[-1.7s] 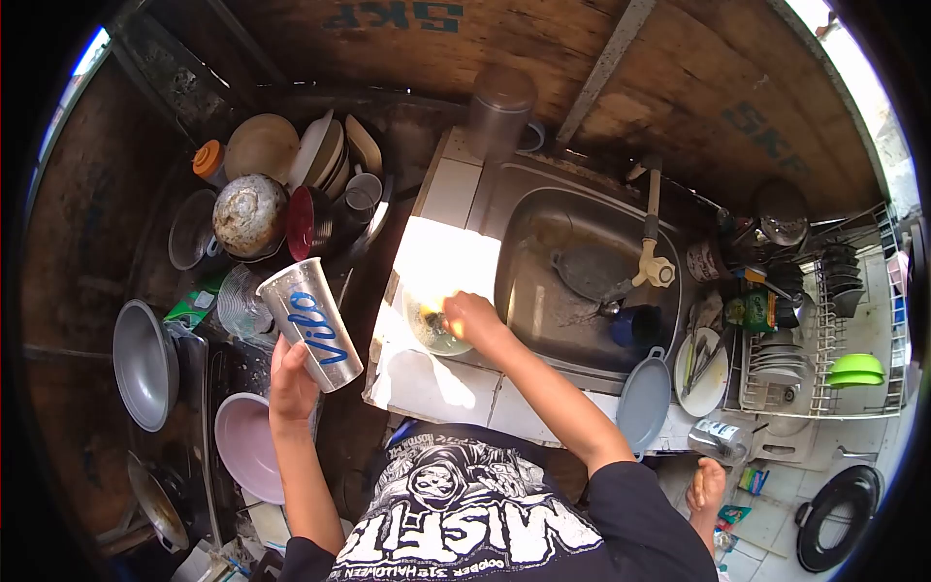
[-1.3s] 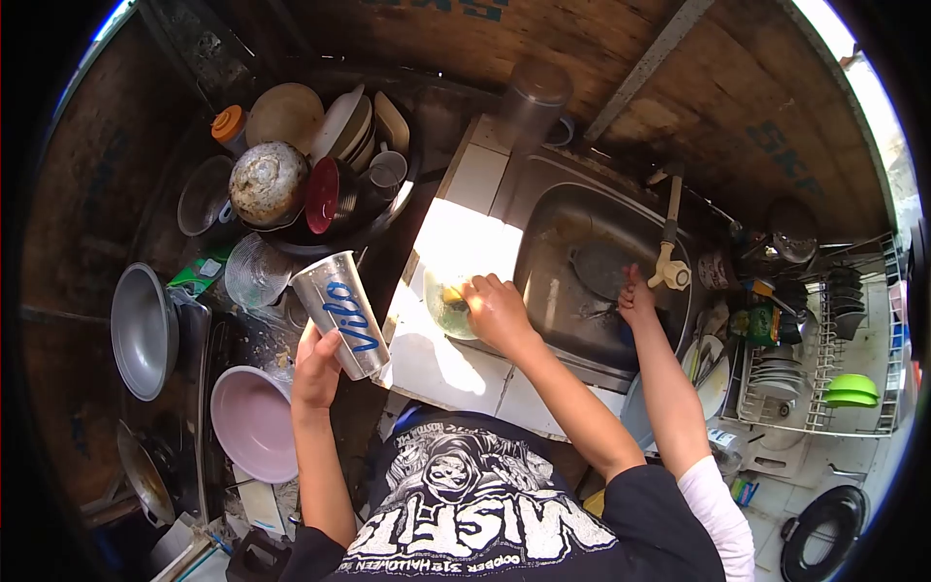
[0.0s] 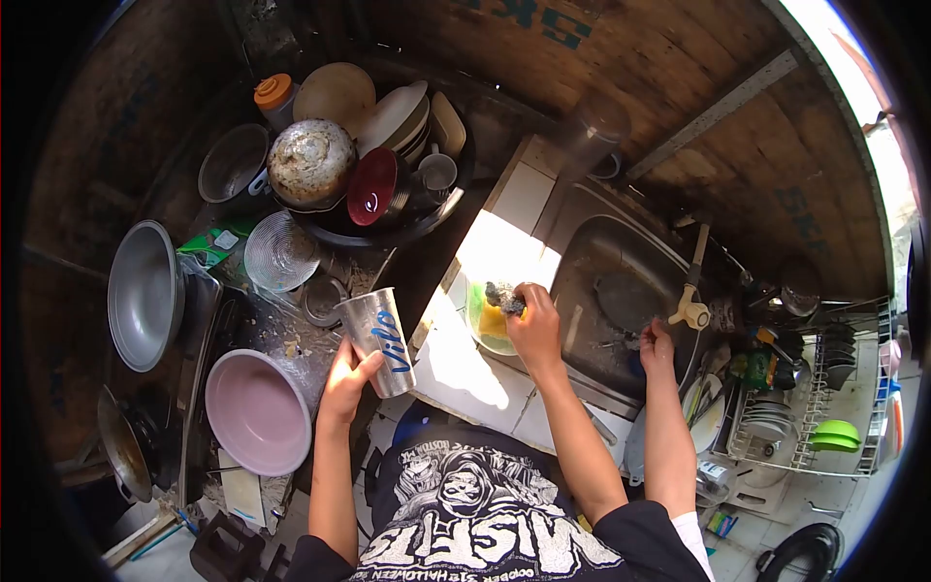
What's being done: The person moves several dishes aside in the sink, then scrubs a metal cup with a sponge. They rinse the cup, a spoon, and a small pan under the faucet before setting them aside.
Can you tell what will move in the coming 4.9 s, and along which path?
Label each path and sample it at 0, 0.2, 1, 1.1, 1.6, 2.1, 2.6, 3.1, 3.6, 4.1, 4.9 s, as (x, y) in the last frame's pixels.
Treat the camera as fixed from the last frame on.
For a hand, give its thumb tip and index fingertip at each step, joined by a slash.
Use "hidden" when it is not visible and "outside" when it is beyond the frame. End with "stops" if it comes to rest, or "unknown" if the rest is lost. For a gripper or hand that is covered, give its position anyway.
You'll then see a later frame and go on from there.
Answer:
metal cup with blue lettering: (380, 342) (380, 343) (398, 337) (405, 337) (408, 340) (417, 338) (424, 339) (538, 331) (622, 341) (605, 363) (409, 434)
steel wool scrubber: (503, 297) (500, 290) (514, 282) (522, 281) (531, 280) (527, 293) (526, 288) (648, 342) (737, 272) hidden hidden
left hand: (378, 355)/(372, 327) (381, 356)/(374, 327) (394, 349)/(395, 326) (404, 349)/(404, 323) (409, 352)/(410, 326) (418, 351)/(417, 324) (426, 351)/(421, 323) (541, 352)/(532, 314) (635, 370)/(610, 324) (607, 398)/(593, 346) (436, 475)/(407, 416)
right hand: (514, 309)/(519, 291) (516, 300)/(512, 282) (507, 294)/(516, 275) (517, 293)/(523, 271) (525, 288)/(520, 267) (524, 296)/(513, 292) (525, 286)/(516, 280) (652, 358)/(643, 331) (735, 278)/(738, 273) (752, 275)/(748, 271) (491, 306)/(491, 303)

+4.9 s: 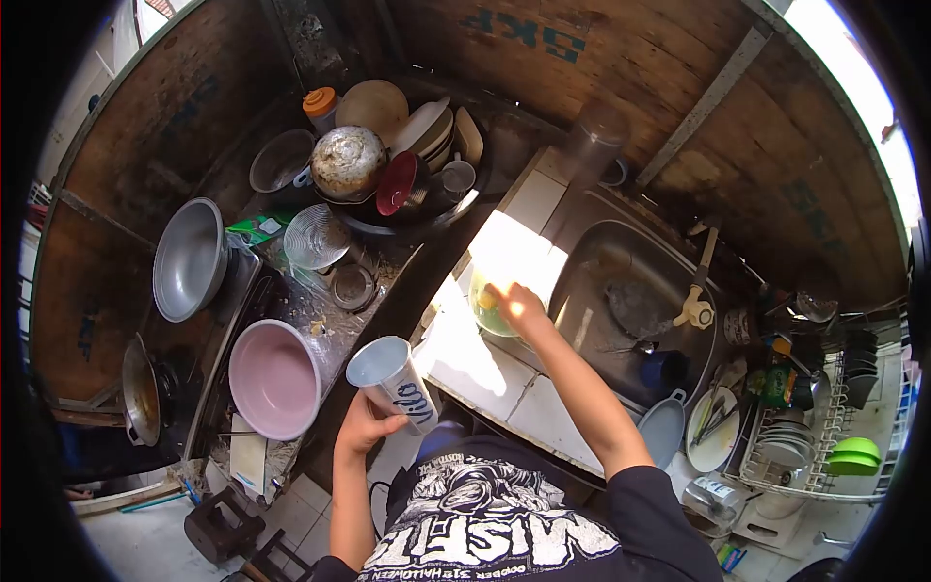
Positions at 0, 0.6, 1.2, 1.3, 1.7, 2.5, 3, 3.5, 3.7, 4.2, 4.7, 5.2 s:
metal cup with blue lettering: (393, 384) (408, 378) (546, 339) (603, 317) (646, 319) (636, 331) (637, 347) (649, 359) (652, 344) (650, 349) (669, 322) (661, 316)
yellow sponge with dark scouring side: (492, 298) (499, 293) (598, 269) (657, 273) hidden hidden hidden hidden (663, 360) hidden hidden hidden
left hand: (408, 423)/(397, 372) (421, 410)/(406, 364) (541, 377)/(531, 317) (594, 353)/(588, 298) (637, 329)/(650, 294) (624, 341)/(646, 309) (631, 367)/(648, 349) (642, 376)/(664, 343) (649, 363)/(671, 328) (639, 363)/(649, 367) (660, 322)/(685, 297) (658, 329)/(668, 285)
right hand: (493, 292)/(495, 292) (493, 312)/(485, 296) (593, 266)/(585, 265) (651, 287)/(654, 271) (613, 331)/(606, 318) (603, 345)/(592, 334) (614, 361)/(609, 356) (638, 377)/(627, 370) (666, 370)/(657, 361) (633, 357)/(620, 350) (653, 314)/(642, 308) (710, 335)/(708, 314)

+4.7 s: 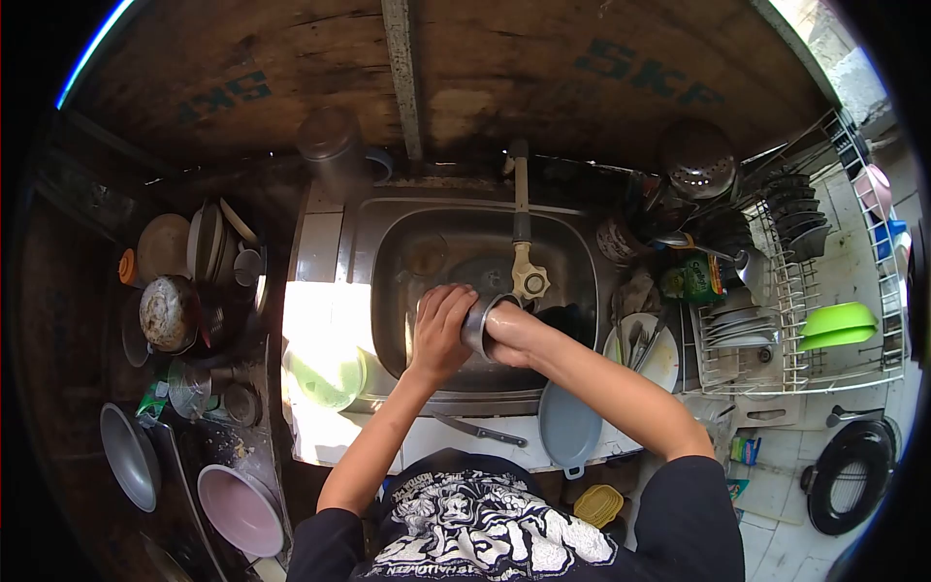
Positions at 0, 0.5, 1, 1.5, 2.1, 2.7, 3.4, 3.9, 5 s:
metal cup with blue lettering: (477, 324) (448, 335) (416, 311) (426, 307) (448, 313) (446, 283) (451, 316) (438, 293) (449, 305)
yellow sponge with dark scouring side: hidden hidden (436, 314) (452, 297) (468, 280) hidden hidden hidden (472, 278)
left hand: (473, 323)/(476, 290) (459, 346)/(434, 298) (395, 296)/(421, 276) (414, 286)/(438, 285) (428, 290)/(441, 285) (420, 284)/(426, 264) (419, 301)/(440, 279) (406, 290)/(438, 275) (441, 300)/(438, 267)
right hand: (457, 322)/(446, 317) (511, 339)/(489, 320) (434, 325)/(431, 294) (437, 299)/(423, 284) (446, 288)/(441, 267) (436, 326)/(421, 318) (438, 310)/(429, 302) (432, 332)/(455, 329) (456, 288)/(440, 245)

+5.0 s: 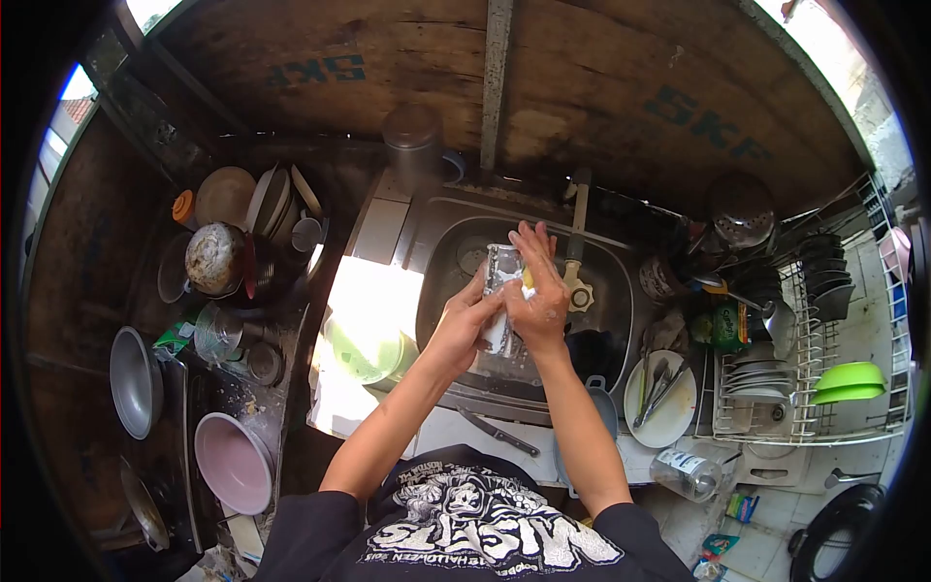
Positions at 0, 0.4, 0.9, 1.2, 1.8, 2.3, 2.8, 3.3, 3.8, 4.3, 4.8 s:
metal cup with blue lettering: (503, 298) (490, 287) (450, 240) (481, 249) (484, 243) (476, 258) (472, 275) (472, 333) (489, 332) (538, 321) (548, 333)
yellow sponge with dark scouring side: (529, 278) (521, 320) (482, 314) (543, 252) (549, 255) (507, 295) (529, 296) (352, 343) (363, 346) stops
left hand: (500, 290)/(499, 264) (466, 270)/(499, 262) (450, 227)/(460, 229) (476, 234)/(483, 231) (481, 228)/(490, 225) (478, 250)/(486, 249) (485, 275)/(477, 269) (460, 321)/(478, 328) (502, 344)/(486, 324) (530, 353)/(527, 316) (530, 349)/(529, 321)
right hand: (516, 281)/(510, 240) (522, 305)/(529, 261) (478, 302)/(478, 257) (531, 248)/(555, 206) (544, 247)/(566, 204) (513, 288)/(542, 244) (532, 287)/(538, 260) (346, 332)/(358, 304) (523, 336)/(520, 337) (538, 326)/(554, 301) (566, 309)/(563, 307)

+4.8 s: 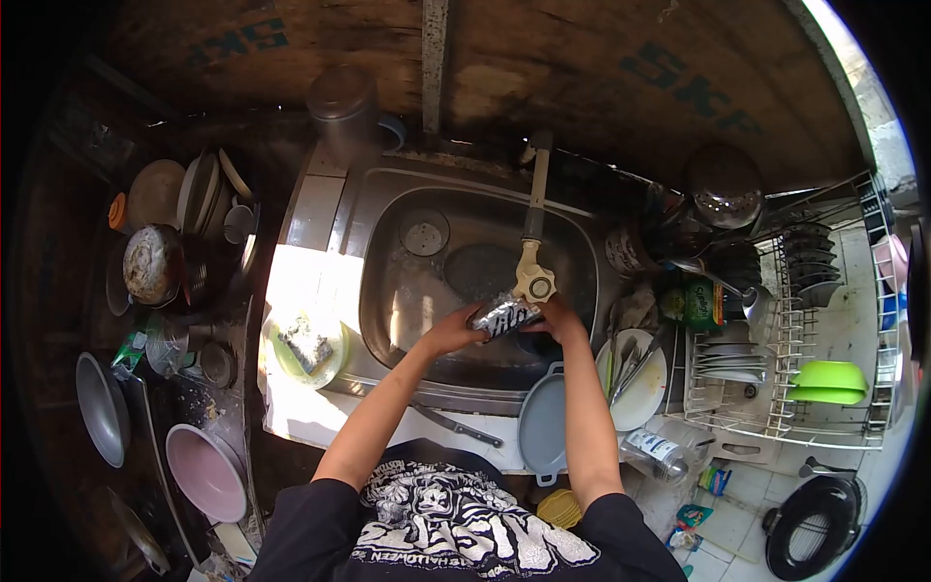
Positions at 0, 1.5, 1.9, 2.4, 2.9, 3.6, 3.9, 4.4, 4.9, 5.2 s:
metal cup with blue lettering: (505, 316) (507, 268) (522, 298) (507, 290) (498, 295) (503, 297) (508, 296) (529, 293) (513, 295) (469, 312)
cream plastic faucet with pipe: (534, 224) (540, 224) (569, 222) (578, 208) (557, 212) (540, 216) (543, 226) (556, 225) (547, 222) (547, 222)
left hand: (486, 336)/(483, 302) (521, 288)/(500, 258) (530, 313)/(511, 282) (499, 311)/(481, 279) (492, 316)/(471, 287) (496, 319)/(479, 287) (501, 316)/(484, 282) (521, 314)/(509, 280) (505, 314)/(490, 281) (458, 335)/(440, 304)
right hand: (525, 291)/(521, 286) (535, 206)/(533, 215) (562, 218)/(563, 224) (567, 199)/(577, 174) (551, 201)/(564, 172) (536, 197)/(558, 164) (540, 163)/(558, 157) (534, 137)/(541, 142) (571, 148)/(558, 162) (523, 263)/(520, 259)

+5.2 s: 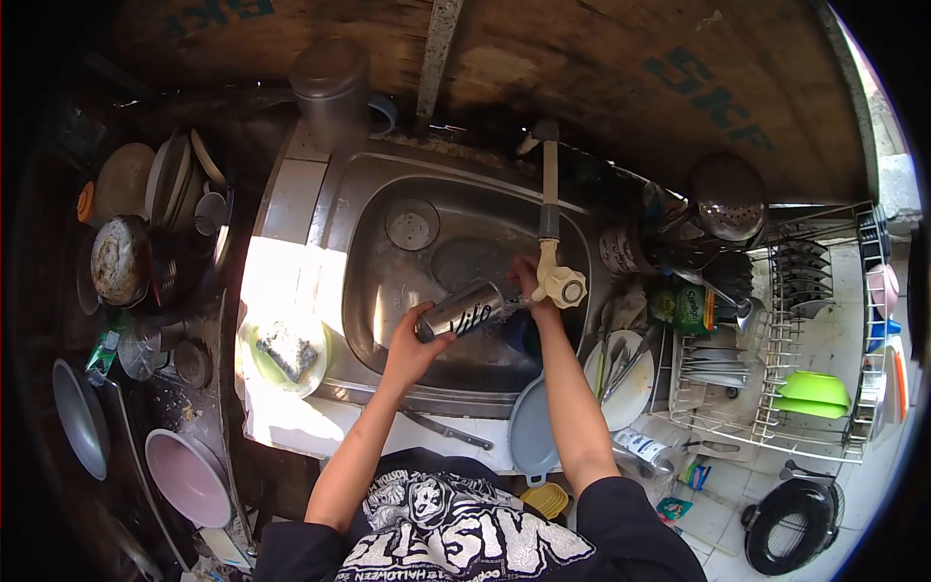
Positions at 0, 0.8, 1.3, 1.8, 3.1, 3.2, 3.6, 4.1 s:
metal cup with blue lettering: (461, 313) (441, 297) (485, 312) (517, 320) (512, 325) (510, 317) (544, 308) (517, 300)
dark blue mug: (522, 333) (526, 336) (421, 330) stops
left hand: (450, 337)/(430, 304) (434, 328)/(407, 299) (469, 336)/(454, 296) (499, 343)/(498, 304) (503, 351)/(489, 310) (503, 343)/(487, 307) (536, 313)/(533, 283) (519, 314)/(504, 278)
right hand: (516, 261)/(512, 255) (509, 335)/(535, 306) (525, 311)/(519, 287) (521, 322)/(539, 282) (522, 312)/(527, 297) (527, 298)/(527, 292) (566, 275)/(547, 282) (540, 279)/(532, 287)

